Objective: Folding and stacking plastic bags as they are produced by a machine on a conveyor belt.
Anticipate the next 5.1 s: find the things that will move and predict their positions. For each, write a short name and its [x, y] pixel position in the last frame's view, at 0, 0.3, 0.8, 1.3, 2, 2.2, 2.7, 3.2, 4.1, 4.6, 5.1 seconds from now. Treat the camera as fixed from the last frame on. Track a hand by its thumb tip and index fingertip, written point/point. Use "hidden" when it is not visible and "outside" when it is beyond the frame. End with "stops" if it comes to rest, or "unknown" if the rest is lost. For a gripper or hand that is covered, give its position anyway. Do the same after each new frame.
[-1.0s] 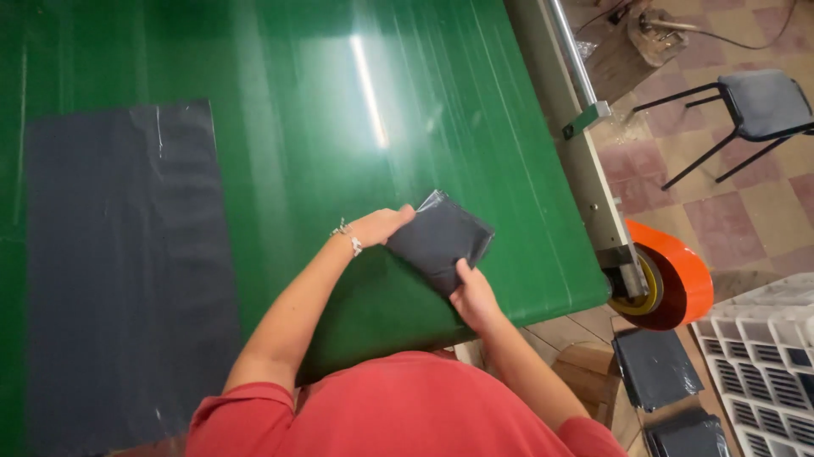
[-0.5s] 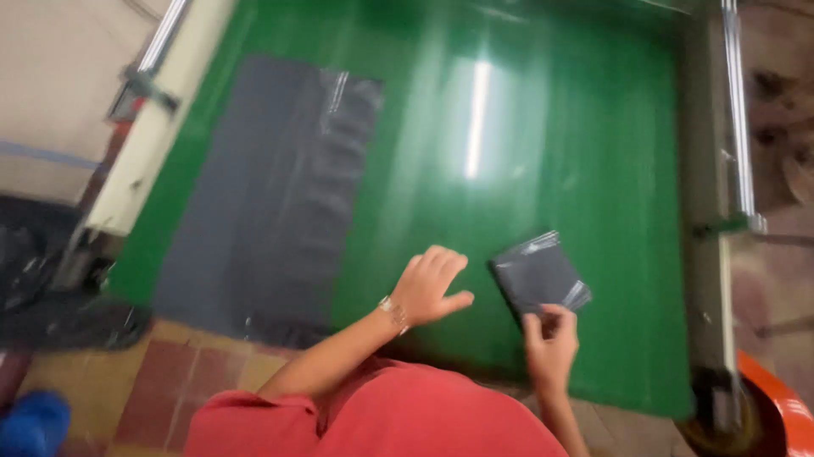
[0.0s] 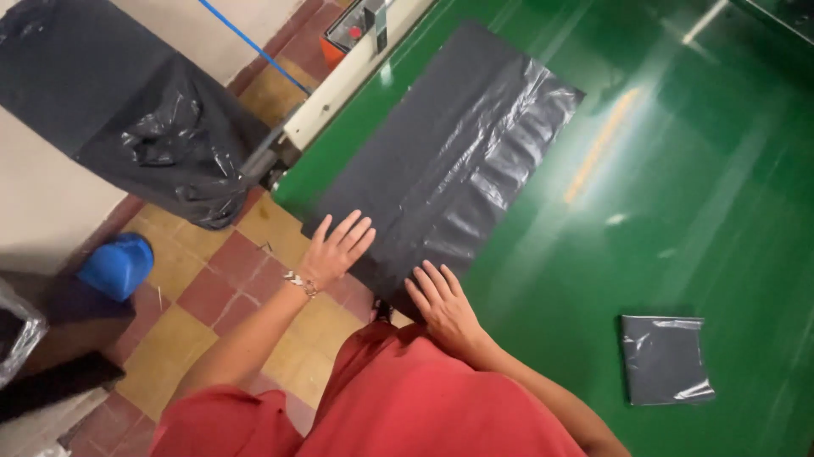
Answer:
black plastic bag: [445, 165] [448, 167] [479, 122] [479, 131] [465, 138] [465, 136] [468, 145] [480, 190] [615, 294] [654, 347] [652, 349]
left hand: [360, 250]/[378, 233] [335, 206]/[343, 193] [476, 26]/[475, 18] [485, 36]/[483, 18] [412, 56]/[423, 69] [419, 115]/[418, 83] [411, 165]/[409, 160] [479, 138]/[460, 174] [638, 275]/[632, 257] [684, 320]/[668, 306] [682, 337]/[678, 311]
right hand: [420, 322]/[408, 282] [437, 270]/[439, 262] [569, 104]/[572, 107] [553, 103]/[576, 93] [504, 177]/[502, 166] [502, 182]/[500, 173] [431, 181]/[436, 142] [467, 216]/[458, 216] [616, 315]/[644, 319] [681, 375]/[740, 396] [665, 375]/[731, 407]

